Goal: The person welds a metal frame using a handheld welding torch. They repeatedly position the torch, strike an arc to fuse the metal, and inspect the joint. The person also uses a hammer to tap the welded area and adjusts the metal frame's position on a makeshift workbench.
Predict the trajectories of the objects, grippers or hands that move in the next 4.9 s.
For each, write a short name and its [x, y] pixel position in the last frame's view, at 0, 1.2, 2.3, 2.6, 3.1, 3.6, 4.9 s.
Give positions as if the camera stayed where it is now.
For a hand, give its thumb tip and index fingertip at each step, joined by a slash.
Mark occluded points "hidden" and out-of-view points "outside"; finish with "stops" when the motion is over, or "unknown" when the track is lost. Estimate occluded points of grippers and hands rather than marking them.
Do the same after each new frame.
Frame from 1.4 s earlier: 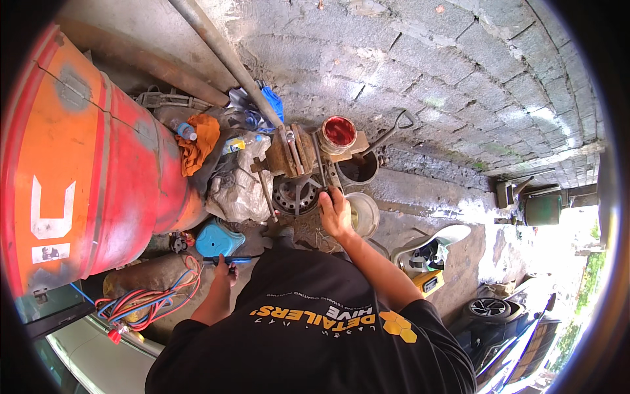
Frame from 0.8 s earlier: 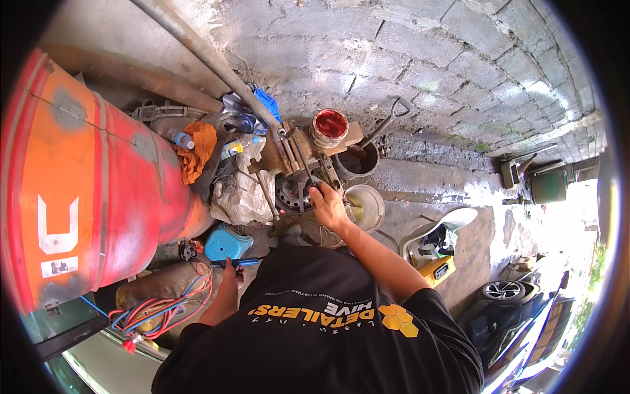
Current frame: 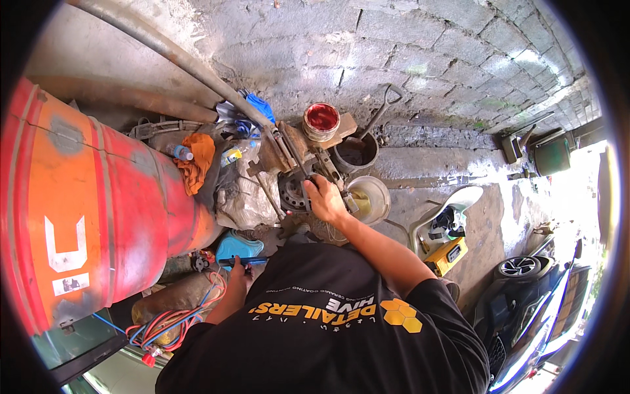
blue welding electrode holder: [244, 261] [239, 277] [234, 276] [238, 274] [251, 266] [277, 302] [289, 318]
black-handled chipping hammer: [300, 165] [375, 222] [397, 304] [411, 268] [364, 150] [313, 141] [308, 141]
left hand: [235, 254]/[243, 260] [231, 271]/[239, 276] [227, 270]/[231, 275] [232, 269]/[235, 274] [242, 261]/[249, 267] [266, 304]/[277, 303] [279, 321]/[290, 320]
right hand: [308, 182]/[312, 182] [365, 244]/[369, 243] [391, 319]/[390, 324] [403, 281]/[402, 286] [368, 177]/[372, 163] [333, 157]/[326, 142] [329, 153]/[323, 138]

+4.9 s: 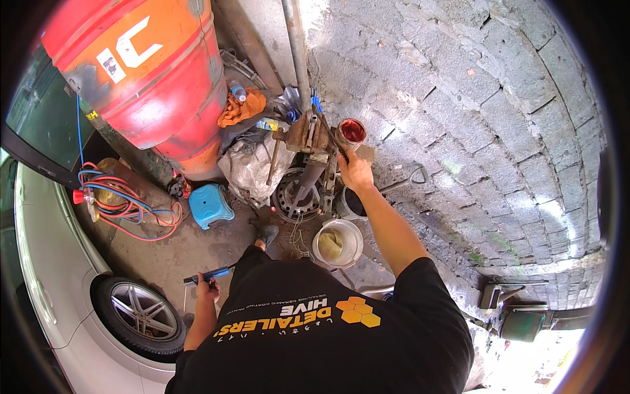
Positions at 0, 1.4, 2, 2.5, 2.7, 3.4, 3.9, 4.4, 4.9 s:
blue welding electrode holder: [207, 276] [201, 219] [199, 215] [200, 219] [200, 219] [210, 211] [227, 215] [308, 226] [318, 186]
black-handled chipping hammer: [333, 139] [314, 222] [307, 227] [306, 219] [307, 217] [359, 291] hidden hidden hidden
left hand: [197, 271]/[206, 278] [198, 211]/[197, 219] [197, 208]/[196, 214] [196, 211]/[197, 218] [197, 212]/[197, 219] [207, 197]/[208, 207] [225, 203]/[225, 214] [311, 236]/[311, 226] [320, 197]/[325, 197]
right hand: [341, 157]/[345, 146] [304, 235]/[309, 236] [296, 236]/[297, 239] [296, 229]/[298, 230] [296, 227]/[298, 228] [345, 290]/[342, 294] [356, 309]/[346, 311] [319, 254]/[326, 244] [310, 203]/[322, 193]

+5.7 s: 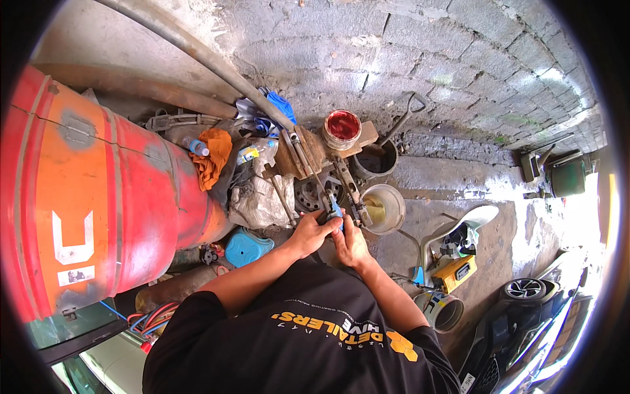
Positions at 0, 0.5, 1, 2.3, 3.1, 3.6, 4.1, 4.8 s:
left hand: [339, 220]/[342, 214] [339, 219]/[339, 213] [333, 220]/[335, 214] [326, 218]/[329, 213] [326, 216]/[331, 210] [327, 214]/[327, 215] [326, 215]/[330, 209] [333, 217]/[336, 210]

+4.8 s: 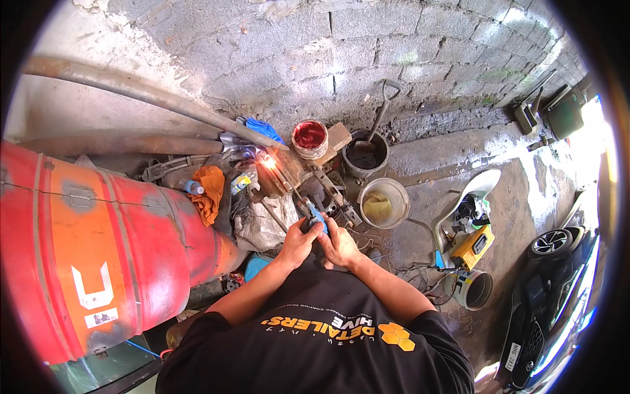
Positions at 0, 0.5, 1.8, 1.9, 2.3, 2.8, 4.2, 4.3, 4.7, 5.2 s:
blue welding electrode holder: [316, 216] [314, 215] [311, 214] [310, 214] [313, 218] [309, 215] [303, 219] stops

